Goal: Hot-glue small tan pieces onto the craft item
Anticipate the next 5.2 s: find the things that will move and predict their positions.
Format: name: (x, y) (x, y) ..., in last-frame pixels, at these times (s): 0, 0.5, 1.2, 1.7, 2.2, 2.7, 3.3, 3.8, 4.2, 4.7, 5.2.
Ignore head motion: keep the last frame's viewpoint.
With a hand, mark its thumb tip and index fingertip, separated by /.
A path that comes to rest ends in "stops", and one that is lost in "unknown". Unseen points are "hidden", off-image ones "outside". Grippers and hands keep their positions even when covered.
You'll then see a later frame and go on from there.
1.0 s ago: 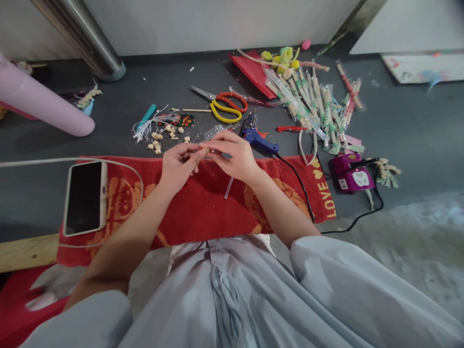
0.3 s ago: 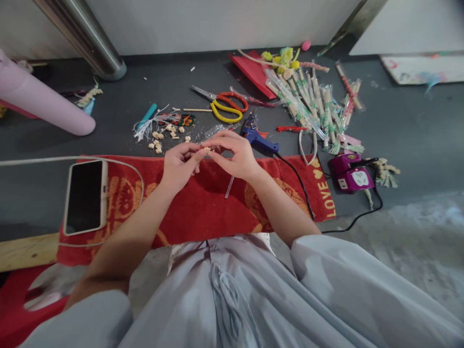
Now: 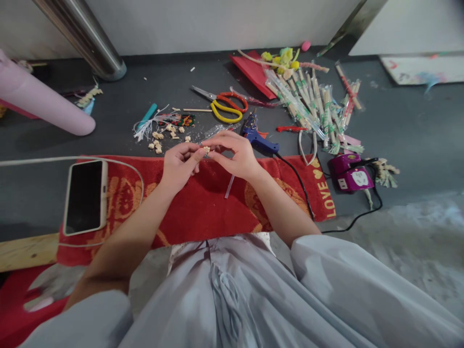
right hand: (207, 153)/(201, 146) (205, 154)/(203, 152) (209, 149)/(202, 145) (206, 157)/(199, 149) (206, 157)/(199, 152) (205, 159)/(204, 150) (206, 156)/(203, 149) (205, 159)/(205, 152) stops

